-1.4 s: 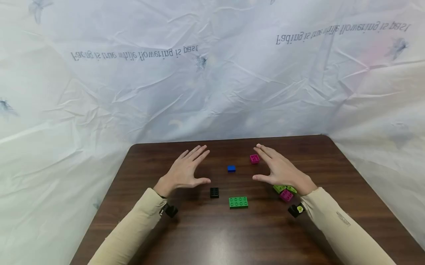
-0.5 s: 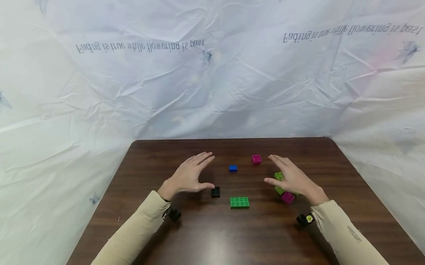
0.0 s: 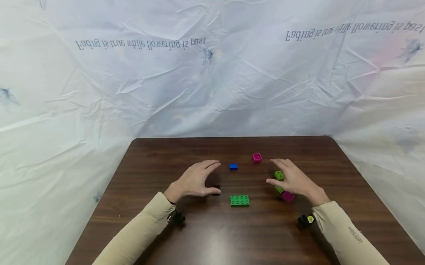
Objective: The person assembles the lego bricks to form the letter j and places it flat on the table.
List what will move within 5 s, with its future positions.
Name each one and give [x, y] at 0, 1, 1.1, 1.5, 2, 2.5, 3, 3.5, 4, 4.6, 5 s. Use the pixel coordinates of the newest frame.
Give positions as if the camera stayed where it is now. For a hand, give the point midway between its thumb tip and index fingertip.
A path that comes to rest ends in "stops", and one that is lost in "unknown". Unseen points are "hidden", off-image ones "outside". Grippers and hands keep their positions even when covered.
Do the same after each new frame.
green rectangular brick: [240, 200] [240, 200] [240, 200] [240, 200] [240, 200] [240, 200] [237, 198] [233, 197] stops
lime square brick: [280, 188] [280, 188] [280, 188] [280, 188] [280, 188] [280, 188] [281, 187] [281, 187] [279, 187] [272, 185] [265, 184]
left hand: [221, 179] [234, 193] [235, 194] [238, 198] [239, 200] [238, 203] [235, 203] [232, 201] [229, 200] stops
right hand: [272, 171] [279, 183] [280, 184] [281, 185] [281, 187] [281, 186] [281, 188] [280, 189] [279, 188] [271, 186] [265, 186]

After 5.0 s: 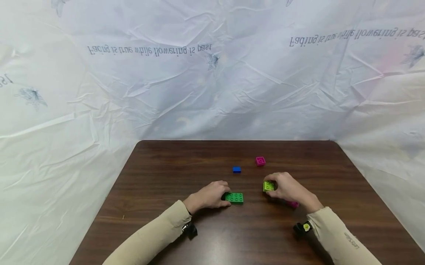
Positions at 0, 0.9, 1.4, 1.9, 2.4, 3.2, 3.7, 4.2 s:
lime square brick: [268, 186] [257, 187] [253, 188] [249, 190] [245, 192] stops
right hand: [268, 188] [255, 189] [251, 190] [247, 192] [243, 195] [241, 197] stops

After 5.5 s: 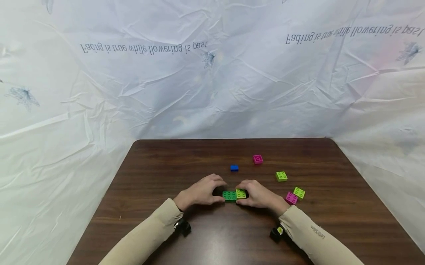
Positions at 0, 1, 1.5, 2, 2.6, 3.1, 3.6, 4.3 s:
left hand: [227, 195] [218, 194] [217, 194] [216, 193] [220, 190] [222, 190] [224, 191] [226, 193]

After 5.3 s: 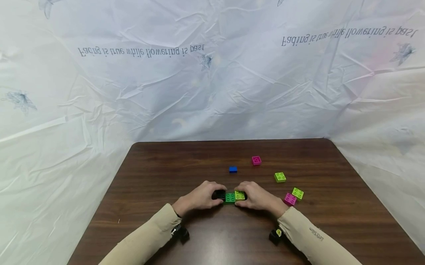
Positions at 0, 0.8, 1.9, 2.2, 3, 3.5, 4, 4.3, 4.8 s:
right hand: [235, 199] [235, 199] [235, 200] [237, 197] [252, 176] [261, 169] [266, 168] [269, 169] [273, 172]

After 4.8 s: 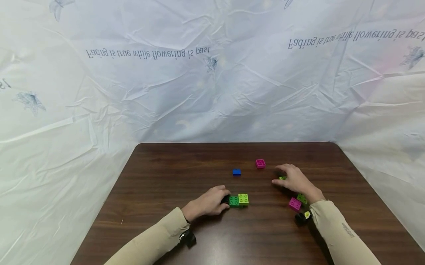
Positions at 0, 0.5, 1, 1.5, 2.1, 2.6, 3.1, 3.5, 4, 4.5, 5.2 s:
lime square brick: [282, 178] [282, 178] [284, 180] [284, 180] [281, 179] [274, 179] [268, 179] [264, 180] [258, 182] [253, 185] [248, 190]
right hand: [277, 176] [281, 180] [283, 182] [284, 182] [281, 181] [274, 181] [268, 182] [263, 183] [257, 186] [251, 188] [246, 194]

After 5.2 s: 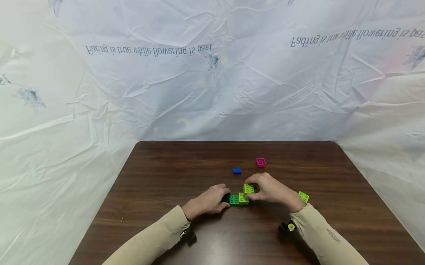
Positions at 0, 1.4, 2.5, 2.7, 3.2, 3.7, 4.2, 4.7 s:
right hand: [247, 193] [243, 198] [242, 200] [242, 199] [242, 199] [241, 196] [251, 181] [270, 173]

